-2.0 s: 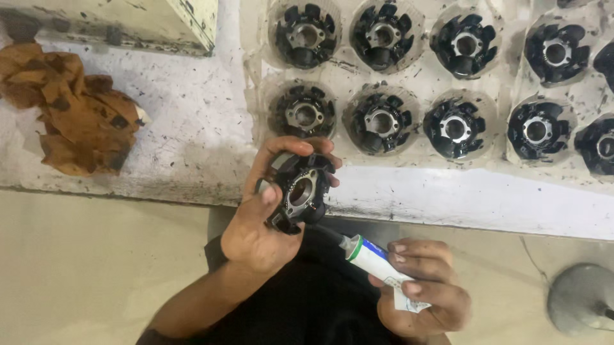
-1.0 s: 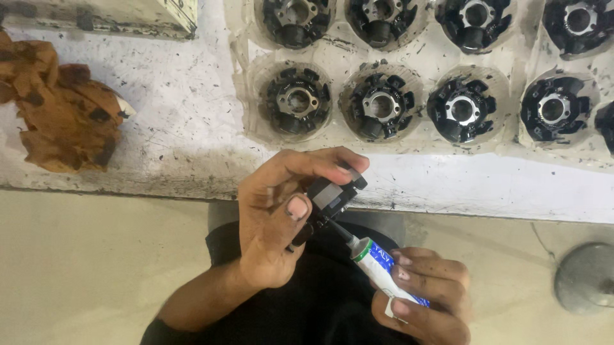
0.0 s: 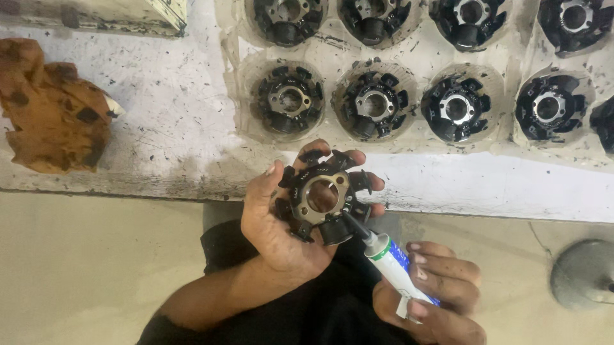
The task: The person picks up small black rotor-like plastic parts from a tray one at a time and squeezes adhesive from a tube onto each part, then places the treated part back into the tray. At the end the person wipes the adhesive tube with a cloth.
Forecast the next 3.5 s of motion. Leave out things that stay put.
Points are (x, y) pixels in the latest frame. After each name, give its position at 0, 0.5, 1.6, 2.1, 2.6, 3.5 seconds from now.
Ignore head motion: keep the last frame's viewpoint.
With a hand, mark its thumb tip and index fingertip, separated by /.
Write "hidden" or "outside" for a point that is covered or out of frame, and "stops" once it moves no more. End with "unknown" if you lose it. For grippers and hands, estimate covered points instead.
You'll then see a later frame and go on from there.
white adhesive tube: (394, 267) (396, 260) (413, 199) (364, 207) (364, 213) (345, 168)
right hand: (392, 259)/(427, 295) (385, 256)/(431, 288) (417, 190)/(436, 205) (387, 213)/(402, 213) (375, 227)/(383, 220) (347, 182)/(370, 177)

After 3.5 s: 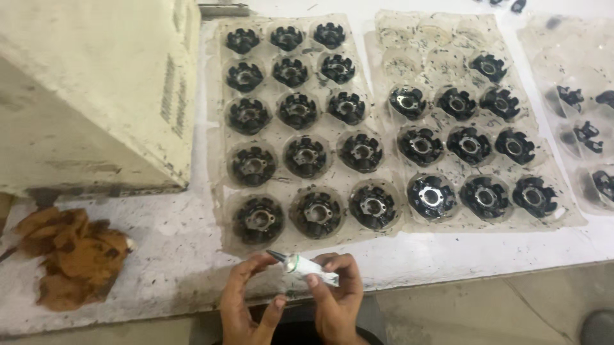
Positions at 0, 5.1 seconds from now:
white adhesive tube: (307, 268) (141, 261)
left hand: (279, 286)/(265, 259) (295, 271)/(301, 280)
right hand: (311, 280)/(328, 272) (344, 41)/(347, 29)

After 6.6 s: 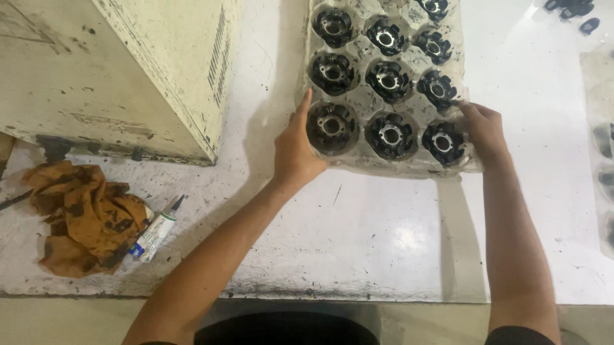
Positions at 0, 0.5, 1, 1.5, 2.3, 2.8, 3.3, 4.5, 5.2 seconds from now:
white adhesive tube: (156, 233) (156, 233) (153, 227) (166, 218) outside outside outside outside outside
clear tray partly filled with rotors: (386, 48) (390, 36) (582, 95) stops
clear tray full of rotors: (393, 170) (383, 168) (375, 168) hidden hidden hidden hidden hidden hidden
left hand: (332, 157)/(304, 87) (296, 170)/(282, 142) (162, 231)/(147, 213) (174, 205)/(156, 175) outside outside (576, 202)/(569, 202) (563, 255)/(560, 234) outside
right hand: (460, 94)/(452, 98) (459, 94)/(451, 100) (470, 151)/(470, 143) (460, 221)/(459, 205) outside outside outside outside outside

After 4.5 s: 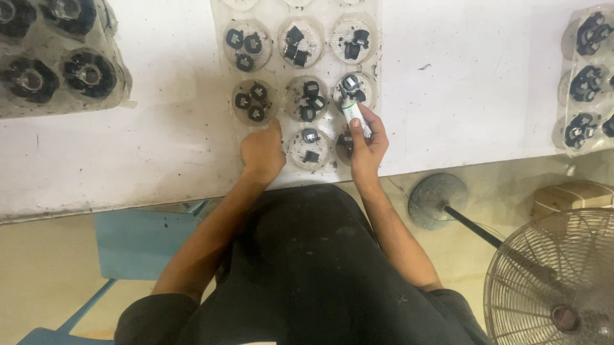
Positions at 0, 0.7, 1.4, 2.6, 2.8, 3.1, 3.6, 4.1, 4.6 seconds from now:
white adhesive tube: (356, 116) (377, 175) (358, 220) (317, 255) (316, 254) (335, 258) (332, 258) (331, 255) (415, 250)
small black coil part: hidden (264, 161) (261, 180) (241, 202) (244, 201) (263, 216) (270, 221) (265, 211) (298, 156)
left hand: (276, 147)/(274, 129) (278, 174)/(263, 129) (277, 194)/(263, 151) (253, 219)/(249, 177) (255, 219)/(251, 176) (265, 234)/(280, 194) (261, 236)/(283, 203) (255, 224)/(280, 203) (298, 165)/(294, 150)
right hand: (355, 121)/(358, 106) (374, 183)/(404, 173) (356, 224)/(400, 231) (300, 271)/(327, 279) (301, 274)/(328, 283) (319, 271)/(367, 285) (312, 271)/(355, 286) (313, 278)/(363, 277) (409, 251)/(445, 271)

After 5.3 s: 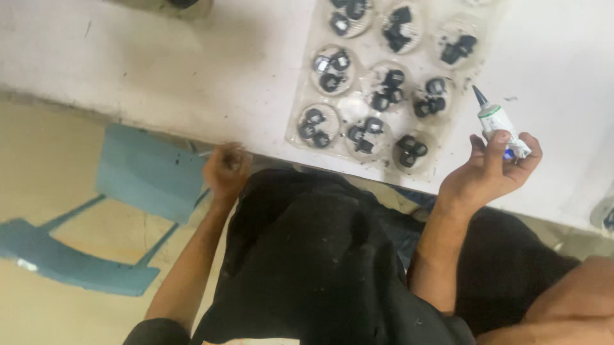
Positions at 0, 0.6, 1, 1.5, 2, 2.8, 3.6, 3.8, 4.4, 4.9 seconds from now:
white adhesive tube: (500, 129) (358, 82) (321, 64) (299, 55) (322, 74) (260, 137) (290, 214) (298, 228) (273, 223) (263, 228)
small black coil part: (365, 147) (365, 147) (365, 147) (365, 147) (365, 147) (365, 147) (368, 157) (369, 160) (242, 174) (237, 184)
blue plastic chair: (144, 187) (122, 189) (127, 186) (178, 212) (199, 212) hidden hidden hidden hidden hidden
left hand: (242, 151)/(237, 144) (74, 298)/(88, 273) (107, 292)/(134, 246) (170, 320)/(195, 263) (172, 288)/(191, 277) (257, 100)/(262, 90) (366, 151)/(377, 151) (366, 166)/(380, 158) (244, 186)/(247, 157) (235, 194)/(239, 174)
right hand: (506, 135)/(527, 135) (357, 86)/(378, 79) (319, 67)/(340, 58) (299, 60)/(318, 43) (325, 79)/(346, 65) (260, 144)/(280, 141) (289, 220)/(306, 228) (295, 232)/(311, 240) (271, 226)/(286, 235) (262, 228)/(274, 244)

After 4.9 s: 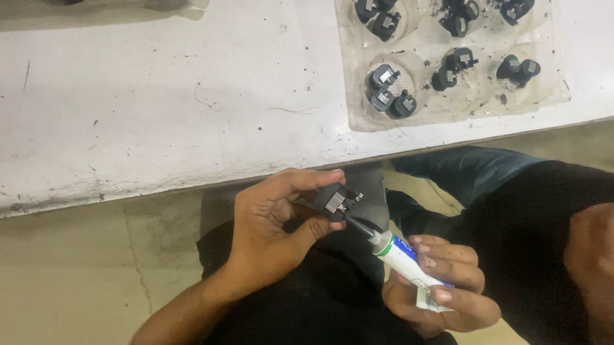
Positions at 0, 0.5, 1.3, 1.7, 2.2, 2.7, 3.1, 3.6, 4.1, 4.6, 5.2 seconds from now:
white adhesive tube: (405, 263) (405, 250) (402, 247) (422, 252) (413, 247) (452, 255) (504, 261) (486, 242) (432, 215) (375, 212) (341, 196)
clear tray partly filled with rotors: (96, 10) (96, 10) (96, 10) (96, 10) (96, 10) (96, 10) (96, 10) (96, 10) (96, 10) outside outside
clear tray full of rotors: hidden hidden hidden hidden hidden hidden hidden hidden (62, 6) (59, 6) (69, 17)
small black coil part: (334, 202) (342, 195) (338, 187) (356, 201) (356, 204) (361, 182) (461, 104) (462, 93) (463, 83) stops
left hand: (337, 221)/(338, 176) (343, 219)/(348, 172) (344, 211)/(343, 166) (356, 222)/(364, 183) (350, 222)/(365, 191) (364, 200)/(365, 162) (449, 111)/(466, 88) (460, 77)/(462, 75) (157, 58)/(136, 20) (129, 27)/outside (96, 36)/(96, 20)
right hand: (400, 264)/(447, 280) (386, 263)/(442, 272) (385, 252)/(438, 268) (417, 251)/(454, 271) (390, 248)/(444, 267) (454, 251)/(490, 264) (505, 259)/(529, 278) (487, 243)/(521, 259) (432, 218)/(462, 230) (374, 212)/(405, 217) (342, 199)/(368, 198)

